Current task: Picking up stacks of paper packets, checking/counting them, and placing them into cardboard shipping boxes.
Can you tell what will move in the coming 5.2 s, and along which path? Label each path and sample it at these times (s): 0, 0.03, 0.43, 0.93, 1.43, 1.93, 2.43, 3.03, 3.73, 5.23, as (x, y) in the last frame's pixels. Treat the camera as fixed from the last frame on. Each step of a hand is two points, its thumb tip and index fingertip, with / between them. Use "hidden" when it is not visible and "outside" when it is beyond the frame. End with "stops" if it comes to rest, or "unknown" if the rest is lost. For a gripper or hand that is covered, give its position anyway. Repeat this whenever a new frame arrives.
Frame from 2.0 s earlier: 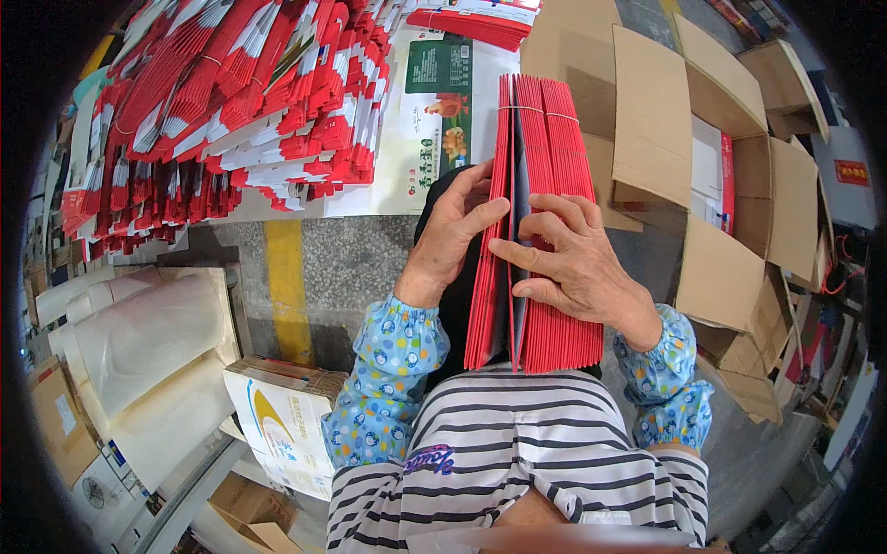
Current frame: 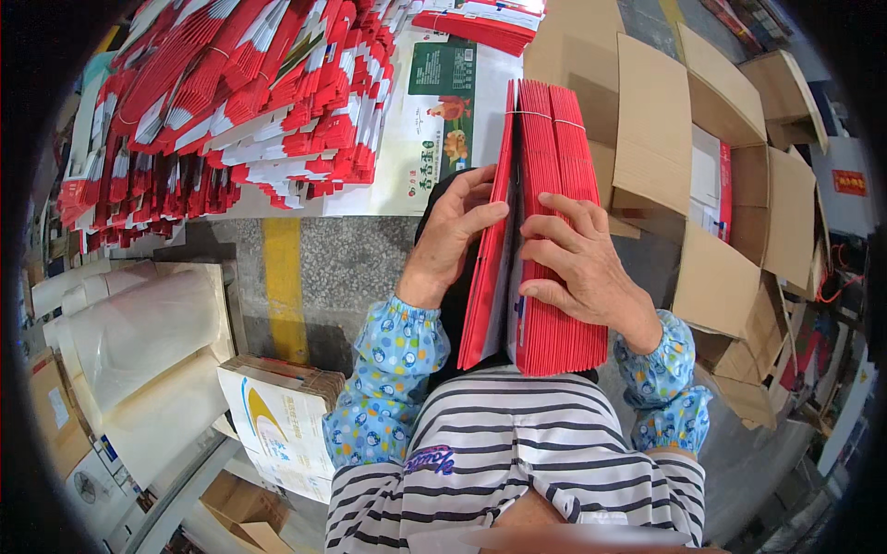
banded stack of red and white paper packets: (538, 219) (537, 219) (538, 220) (540, 226) (548, 227) (626, 259) (639, 269) (636, 359) (563, 270) (842, 213)
left hand: (502, 203)/(499, 171) (504, 204)/(500, 171) (506, 205)/(500, 171) (498, 205)/(495, 171) (486, 200)/(481, 169) (508, 219)/(497, 185) (420, 216)/(406, 181) (403, 244)/(407, 214) (385, 246)/(387, 231) (740, 121)/(732, 107)
right hand: (521, 292)/(523, 253) (520, 293)/(519, 253) (516, 297)/(509, 249) (516, 299)/(504, 246) (516, 297)/(511, 248) (556, 230)/(564, 211) (587, 227)/(601, 204) (686, 214)/(710, 224) (588, 227)/(592, 206) (724, 216)/(726, 219)

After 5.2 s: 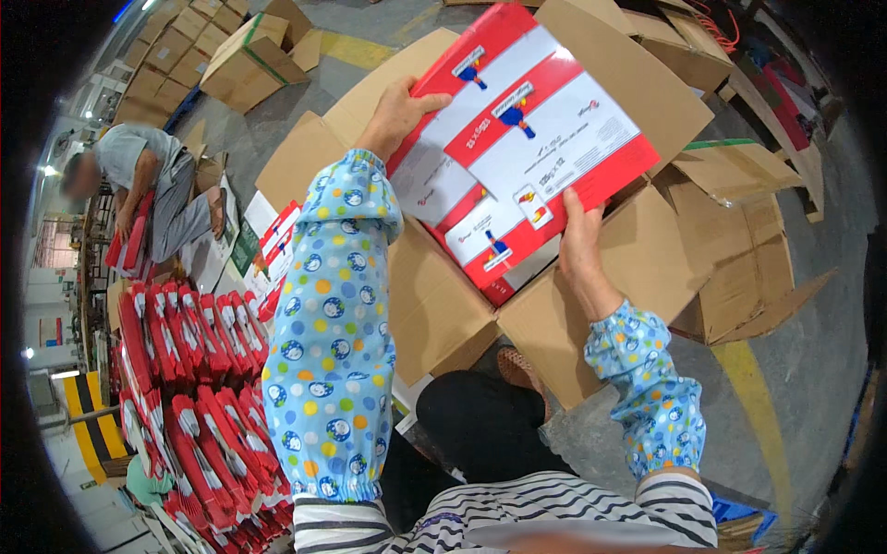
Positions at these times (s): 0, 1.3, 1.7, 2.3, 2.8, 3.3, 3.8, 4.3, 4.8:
banded stack of red and white paper packets: (516, 150) (482, 179) (480, 184) (493, 189) (485, 210) stops
banded stack of red and white paper packets: (154, 406) (154, 406) (154, 406) (154, 406) (154, 406) (154, 406) (188, 429) (195, 431) (192, 439)
left hand: (450, 97)/(436, 91) (434, 199)/(428, 181) (426, 165)/(424, 162) (297, 358)/(281, 339) (312, 545)/(305, 544) (197, 533)/(211, 524) (184, 502)/(206, 500) (190, 503)/(199, 499) (194, 515)/(196, 508)
right hand: (568, 192)/(579, 178) (472, 268)/(480, 243) (478, 277)/(483, 251) (466, 206)/(452, 188) (447, 131)/(447, 122) (191, 352)/(197, 342) (148, 376)/(160, 346) (150, 385)/(157, 358) (145, 402)/(150, 379)

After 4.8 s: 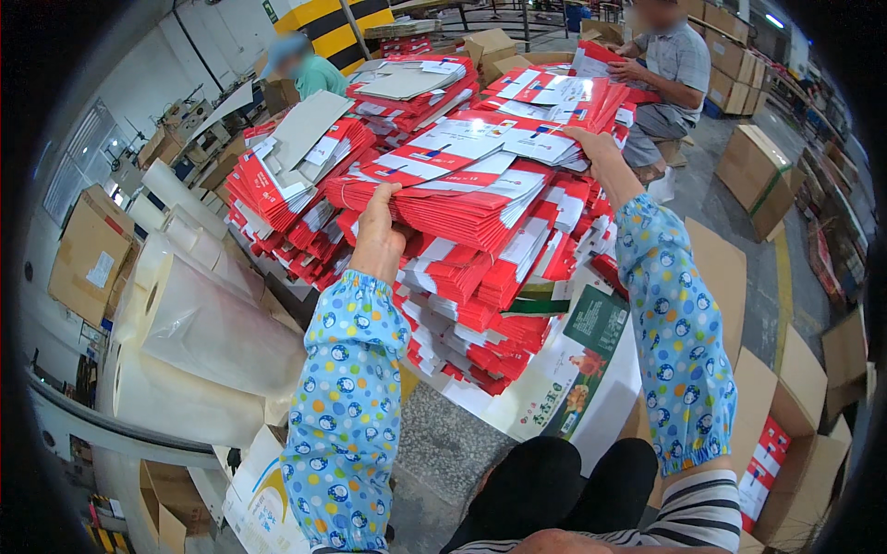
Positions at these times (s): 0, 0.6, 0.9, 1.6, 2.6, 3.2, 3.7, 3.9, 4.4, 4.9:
banded stack of red and white paper packets: (457, 170) (454, 166) (461, 173) (465, 231) (478, 277) (484, 284) (528, 389) (547, 442) (562, 467) (572, 475)
left hand: (395, 180)/(396, 181) (374, 183)/(379, 182) (363, 199)/(373, 194) (371, 264)/(378, 255) (363, 355)/(373, 331) (391, 359)/(392, 334) (425, 475)/(423, 435) (450, 504)/(449, 463) (478, 506)/(483, 472) (492, 502)/(498, 474)
right hand: (560, 128)/(575, 137) (561, 102)/(580, 102) (584, 115)/(606, 116) (609, 199)/(612, 181) (653, 364)/(660, 315) (650, 393)/(657, 329) (631, 540)/(646, 474) outside/(636, 519) outside/(641, 529) (639, 549)/(652, 517)

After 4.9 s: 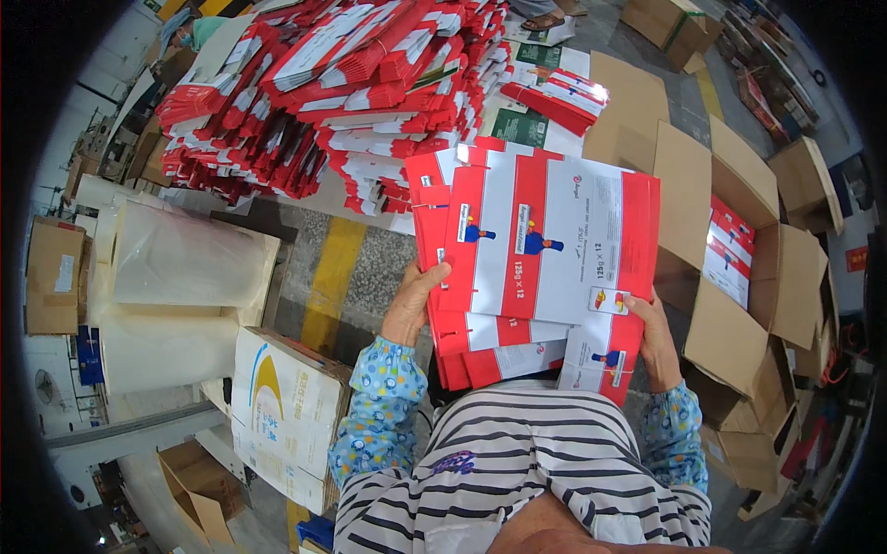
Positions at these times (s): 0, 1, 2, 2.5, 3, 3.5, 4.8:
banded stack of red and white paper packets: (534, 266) (563, 275) (597, 248) (549, 270) (542, 268) (526, 269) (498, 204)
left hand: (448, 265)/(449, 250) (457, 262)/(445, 252) (456, 248)/(444, 235) (473, 233)/(466, 225) (452, 218)/(472, 223) (470, 230)/(461, 217) (469, 326)/(474, 250)
right hand: (626, 301)/(626, 273) (681, 312)/(674, 284) (766, 282)/(770, 226) (548, 243)/(519, 264) (591, 206)/(603, 166) (609, 269)/(617, 259) (655, 273)/(721, 212)

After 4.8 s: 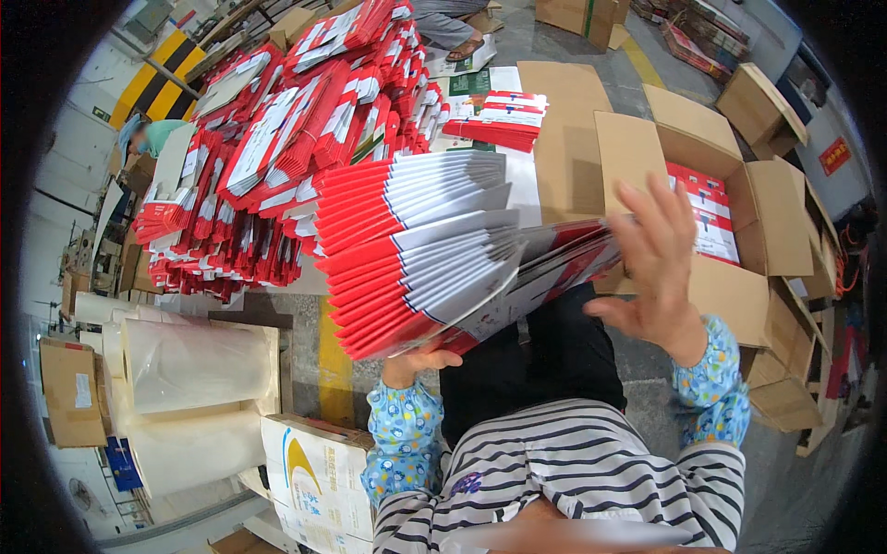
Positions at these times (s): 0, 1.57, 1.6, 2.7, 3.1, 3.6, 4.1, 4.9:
banded stack of red and white paper packets: (450, 256) (467, 292) (472, 291) (503, 279) (499, 278) (508, 277) stops
left hand: (455, 375)/(442, 305) (479, 279)/(422, 269) (482, 279)/(425, 270) (531, 297)/(467, 229) (527, 292)/(465, 226) (522, 292)/(467, 226) (529, 293)/(467, 226) (533, 294)/(467, 227)
right hand: (602, 282)/(646, 201) (485, 253)/(499, 221) (487, 261)/(499, 232) (548, 317)/(539, 282) (542, 326)/(539, 285) (558, 328)/(556, 302) (543, 341)/(550, 313) (541, 343)/(552, 311)

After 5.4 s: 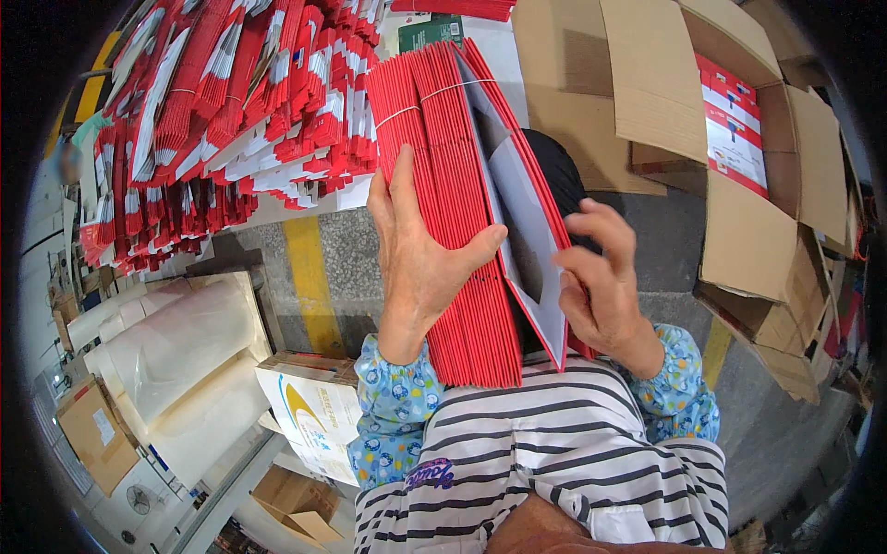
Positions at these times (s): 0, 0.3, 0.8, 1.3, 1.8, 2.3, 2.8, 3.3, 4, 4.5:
left hand: (494, 234)/(399, 150) (510, 237)/(404, 147) (505, 236)/(405, 148) (511, 238)/(408, 146) (511, 235)/(411, 146) (511, 236)/(412, 147) stops
right hand: (570, 279)/(561, 255) (519, 302)/(536, 270) (562, 278)/(555, 264) (520, 306)/(533, 272) (534, 294)/(533, 277) (517, 305)/(527, 285) (541, 291)/(533, 272) (509, 312)/(521, 283) (506, 312)/(527, 275) (541, 295)/(533, 270)

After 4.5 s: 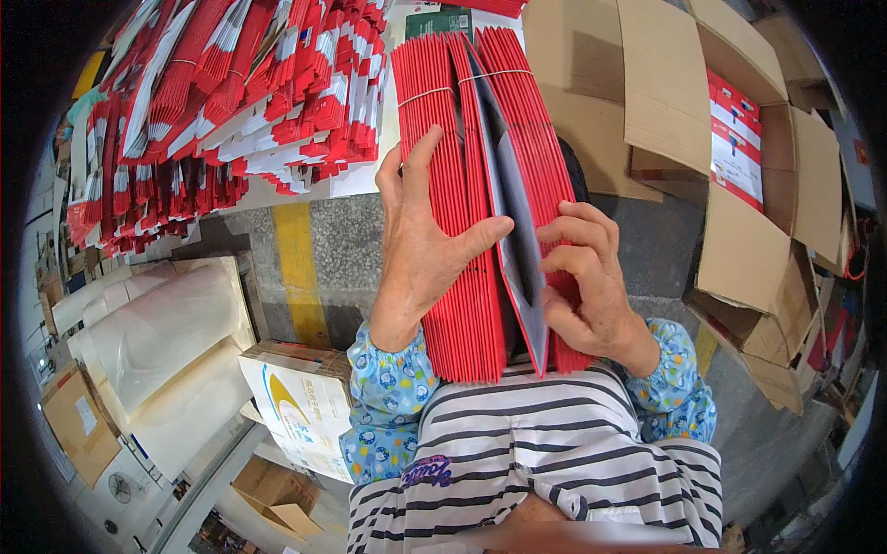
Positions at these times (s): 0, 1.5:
right hand: (546, 295)/(542, 269) (528, 293)/(537, 268)

